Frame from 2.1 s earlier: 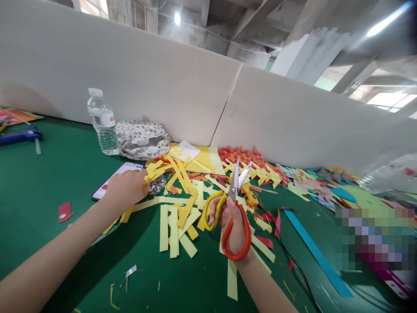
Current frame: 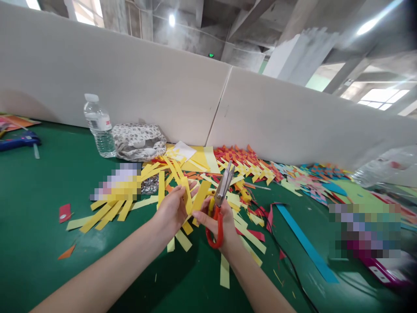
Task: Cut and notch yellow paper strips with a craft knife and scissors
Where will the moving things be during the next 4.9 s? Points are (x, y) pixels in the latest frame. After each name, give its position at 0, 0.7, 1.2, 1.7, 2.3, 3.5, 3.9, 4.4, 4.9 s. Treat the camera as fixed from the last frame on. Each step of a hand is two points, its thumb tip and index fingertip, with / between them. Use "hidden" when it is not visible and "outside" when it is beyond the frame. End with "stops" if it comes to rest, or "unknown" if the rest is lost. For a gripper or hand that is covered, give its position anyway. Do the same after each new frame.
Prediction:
red and yellow handled scissors: (218, 203) (206, 205) (206, 205) (203, 207) (204, 208) (213, 203) (208, 204) stops
yellow paper strip: (200, 197) (190, 196) (189, 198) (186, 201) (187, 199) (189, 191) (184, 199) (185, 199) (186, 202)
yellow paper strip: (186, 196) (179, 190) (160, 218) stops
left hand: (185, 187)/(191, 181) (188, 186)/(192, 187) (187, 188)/(188, 187) (189, 193)/(182, 195) (189, 194)/(186, 196) (194, 208)/(187, 199) (187, 192)/(180, 194) (182, 186)/(178, 186) (183, 189)/(178, 186)
right hand: (193, 215)/(207, 203) (186, 216)/(202, 205) (187, 216)/(201, 205) (186, 216)/(199, 207) (185, 217)/(199, 208) (190, 210)/(205, 201) (189, 215)/(201, 204) stops

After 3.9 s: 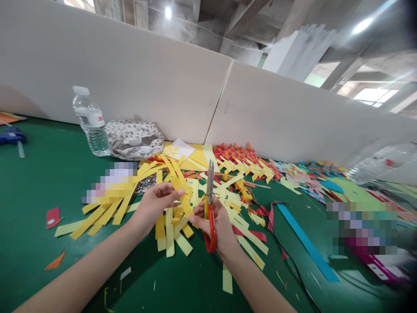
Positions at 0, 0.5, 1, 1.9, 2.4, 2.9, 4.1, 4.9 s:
red and yellow handled scissors: (210, 206) (211, 207) (209, 206) (198, 212) (199, 212) (199, 213) (204, 210) (204, 209)
yellow paper strip: (184, 201) (185, 201) (186, 204) (185, 205) (186, 206) (186, 206) (186, 214) (186, 207)
left hand: (187, 194)/(179, 196) (181, 188)/(177, 188) (183, 190)/(177, 188) (184, 191)/(177, 191) stops
right hand: (190, 218)/(202, 206) (189, 217)/(203, 205) (187, 217)/(204, 205) (189, 222)/(200, 207) (188, 222)/(200, 209) (188, 221)/(202, 213) (191, 215)/(202, 210) (185, 226)/(199, 209)

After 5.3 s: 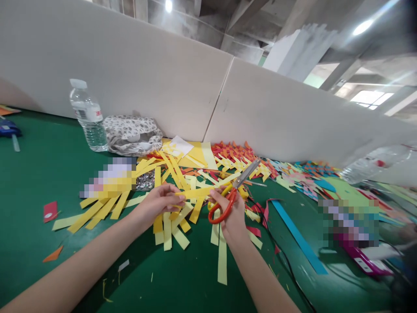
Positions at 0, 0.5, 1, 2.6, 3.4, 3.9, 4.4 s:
red and yellow handled scissors: (231, 189) (233, 190) (230, 189) (220, 194) (219, 193) (223, 195) (219, 196)
yellow paper strip: (197, 193) (200, 197) (205, 193) (197, 202) (197, 200) (199, 198) (190, 224)
left hand: (186, 196)/(178, 193) (194, 209)/(187, 209) (180, 194)/(183, 203) (195, 210)/(190, 211) unknown
right hand: (211, 191)/(221, 189) (212, 191)/(219, 188) (209, 194)/(217, 190) (197, 202)/(209, 193) (198, 199)/(211, 193) (200, 197)/(210, 194) (198, 203)/(205, 197)

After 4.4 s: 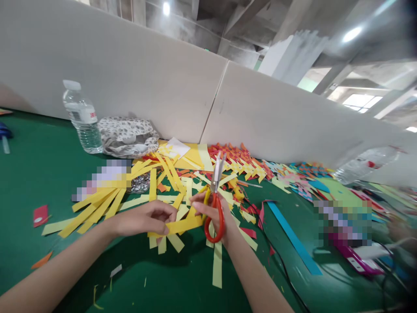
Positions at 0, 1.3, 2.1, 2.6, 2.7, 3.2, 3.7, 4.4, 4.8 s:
red and yellow handled scissors: (214, 197) (195, 206) (192, 207) (192, 207) (192, 207) (203, 201) (206, 198) (222, 193) (222, 193)
yellow paper strip: (184, 225) (176, 190) (174, 195) (175, 196) (176, 195) (182, 206) (180, 198) (199, 199) (200, 199)
left hand: (171, 232)/(163, 229) (170, 183)/(165, 183) (175, 190)/(173, 185) (175, 190)/(172, 185) (175, 190)/(171, 186) (183, 202)/(175, 197) (178, 193)/(171, 192) (191, 212)/(188, 214) (189, 212)/(189, 213)
right hand: (193, 204)/(200, 198) (186, 211)/(197, 200) (184, 213)/(195, 202) (184, 214)/(197, 206) (184, 214)/(197, 208) (183, 215)/(198, 202) (187, 209)/(201, 199) (199, 197)/(208, 192) (199, 196)/(210, 191)

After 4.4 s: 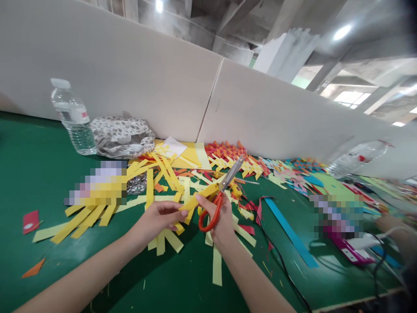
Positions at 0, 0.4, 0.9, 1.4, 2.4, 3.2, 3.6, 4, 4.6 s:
red and yellow handled scissors: (220, 191) (220, 192) (219, 192) (207, 197) (207, 196) (209, 195) (209, 195) (210, 195) (199, 203)
yellow paper strip: (197, 198) (198, 199) (198, 198) (188, 208) (188, 208) (188, 203) (189, 204) (190, 202) (180, 220)
left hand: (189, 212)/(186, 214) (188, 212)/(187, 213) (170, 192)/(173, 179) (184, 213)/(184, 217) (185, 217)/(185, 218) (188, 219)/(184, 218) (189, 218)/(185, 218) (189, 220)/(185, 216) (182, 204)/(177, 202)
right hand: (197, 196)/(206, 191) (197, 195)/(208, 189) (196, 196)/(207, 188) (185, 209)/(198, 197) (185, 208)/(199, 196) (188, 205)/(201, 195) (187, 203)/(201, 195) (189, 203)/(202, 195) (178, 221)/(191, 204)

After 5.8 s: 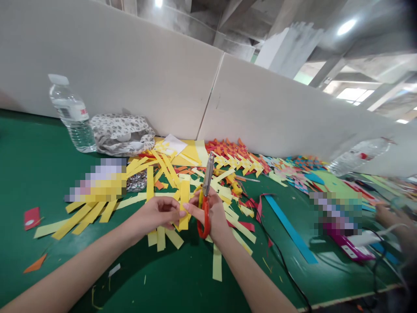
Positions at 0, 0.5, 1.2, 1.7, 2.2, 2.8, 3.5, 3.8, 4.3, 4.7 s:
red and yellow handled scissors: (205, 196) (197, 202) (190, 205) (189, 206) (190, 205) (216, 190) (209, 195) (197, 199) (190, 204) (191, 205)
yellow paper strip: (184, 205) (175, 193) (173, 198) (175, 196) (177, 195) (187, 211) (179, 196) (176, 195) stops
left hand: (189, 214)/(183, 215) (173, 188)/(169, 190) (173, 186)/(168, 189) (173, 187)/(169, 190) (174, 188)/(169, 191) (187, 212)/(182, 215) (178, 191)/(172, 193) (174, 188)/(169, 190) (173, 186)/(168, 186) (174, 191)/(169, 189)
right hand: (184, 207)/(197, 196) (184, 211)/(196, 193) (179, 216)/(191, 200) (182, 214)/(193, 205) (181, 211)/(196, 208) (194, 196)/(205, 191) (187, 201)/(200, 195) (185, 206)/(197, 196) (181, 216)/(193, 198) (180, 216)/(193, 200)

